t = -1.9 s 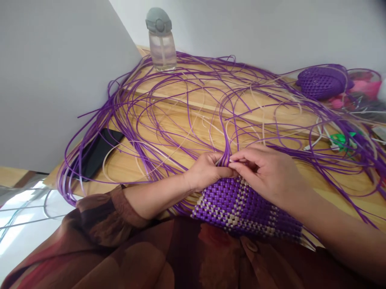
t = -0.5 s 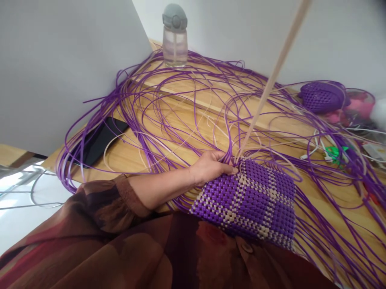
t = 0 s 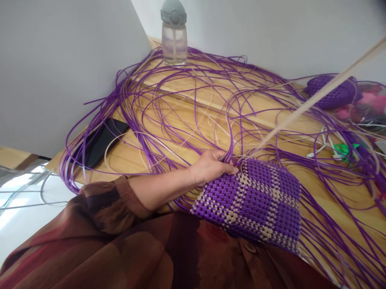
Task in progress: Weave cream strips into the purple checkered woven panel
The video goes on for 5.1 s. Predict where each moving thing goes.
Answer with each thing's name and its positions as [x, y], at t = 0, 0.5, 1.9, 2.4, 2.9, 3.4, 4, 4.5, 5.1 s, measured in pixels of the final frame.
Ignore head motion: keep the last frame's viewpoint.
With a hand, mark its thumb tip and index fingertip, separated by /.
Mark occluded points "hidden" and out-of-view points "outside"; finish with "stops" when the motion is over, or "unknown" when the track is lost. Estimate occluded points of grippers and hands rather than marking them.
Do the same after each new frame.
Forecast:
purple checkered woven panel: [250, 201] [250, 202] [257, 200] [257, 200] [258, 198] [247, 199] [244, 198] [244, 198] [245, 203]
long cream strip: hidden [235, 154] [235, 130] [245, 154] [204, 123] [206, 126] [213, 129] [210, 128] [210, 128]
left hand: [240, 171]/[233, 169] [248, 173]/[236, 169] [245, 177]/[240, 165] [243, 169]/[237, 160] [243, 171]/[234, 167] [241, 170]/[231, 167] [238, 168]/[229, 167] [241, 168]/[233, 171] [241, 170]/[232, 170]

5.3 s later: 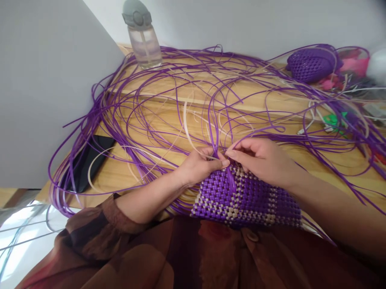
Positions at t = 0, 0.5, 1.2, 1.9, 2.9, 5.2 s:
purple checkered woven panel: [247, 196] [248, 188] [247, 188] [246, 194] [246, 194] [247, 188]
long cream strip: [186, 127] [178, 123] [184, 126] [229, 135] [192, 125] hidden
left hand: [234, 162]/[225, 164] [234, 156]/[229, 164] [231, 160]/[223, 167] [224, 155]/[211, 166] unknown
right hand: [227, 153]/[230, 159] [238, 106]/[241, 115] [240, 116]/[239, 128] [225, 165]/[224, 166] [217, 164]/[225, 165] unknown

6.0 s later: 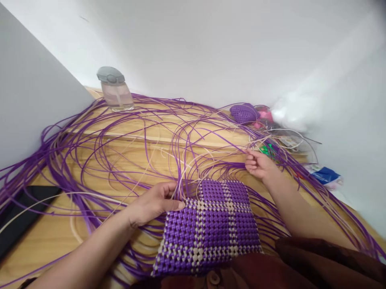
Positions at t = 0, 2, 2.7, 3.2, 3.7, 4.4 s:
purple checkered woven panel: [210, 226] [207, 217] [201, 236] stops
long cream strip: [217, 151] [220, 151] [178, 178] [173, 178] stops
left hand: [187, 208]/[190, 202] [186, 205]/[190, 197] [183, 213]/[183, 206] [185, 209]/[184, 205] [186, 211]/[187, 205] [190, 211]/[187, 205]
right hand: [244, 150]/[241, 154] [243, 141]/[244, 143] [185, 191]/[182, 188] [186, 185]/[178, 178] [192, 188]/[194, 191] [180, 198]/[184, 197]

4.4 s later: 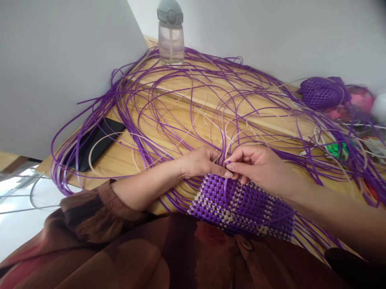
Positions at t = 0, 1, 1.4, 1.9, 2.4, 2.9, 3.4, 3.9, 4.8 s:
purple checkered woven panel: [242, 206] [243, 203] [245, 197] [244, 202] [243, 202] [243, 201] [246, 203] [243, 196] [244, 207]
long cream strip: [232, 140] [232, 140] [230, 160] [235, 165] [232, 164] [240, 163] [241, 169] [256, 175] hidden
left hand: [236, 179]/[229, 174] [233, 177]/[225, 173] [236, 178]/[227, 172] [235, 177]/[230, 163] [239, 167]/[231, 166] [240, 166]/[231, 166] [241, 172]/[231, 169] [240, 168]/[227, 169] [238, 167]/[231, 167]
right hand: [225, 164]/[228, 165] [231, 164]/[228, 167] [230, 153]/[230, 157] [240, 165]/[235, 167] [233, 166]/[236, 170] [237, 170]/[236, 172] [240, 169]/[238, 172] [221, 231]/[227, 217] unknown

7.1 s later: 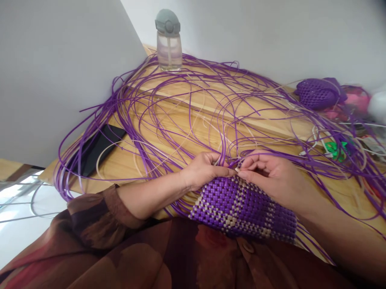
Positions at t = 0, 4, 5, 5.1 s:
purple checkered woven panel: [242, 209] [246, 201] [251, 197] [251, 197]
long cream strip: [238, 169] hidden [191, 130] [192, 131]
left hand: [241, 175]/[230, 170] [235, 172]/[226, 170] [230, 167]/[224, 159] [229, 167]/[224, 159]

